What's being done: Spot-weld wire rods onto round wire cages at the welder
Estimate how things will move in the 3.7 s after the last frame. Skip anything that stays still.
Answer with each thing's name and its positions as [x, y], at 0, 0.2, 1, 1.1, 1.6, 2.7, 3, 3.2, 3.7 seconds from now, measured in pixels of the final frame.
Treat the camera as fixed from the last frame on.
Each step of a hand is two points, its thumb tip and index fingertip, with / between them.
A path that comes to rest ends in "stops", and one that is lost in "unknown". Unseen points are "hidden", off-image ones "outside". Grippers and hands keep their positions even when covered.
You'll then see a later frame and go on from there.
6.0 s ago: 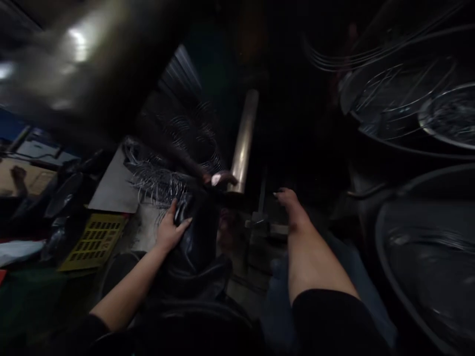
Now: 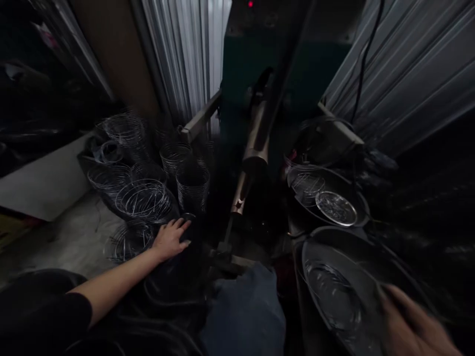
left hand: [187, 240]/[189, 221] [185, 236]/[186, 218] [181, 229]/[182, 214] [182, 228]/[183, 214] [188, 231]/[187, 216] [194, 233]/[189, 216] [197, 233]/[189, 215] [202, 233]/[194, 214] [208, 235]/[200, 216]

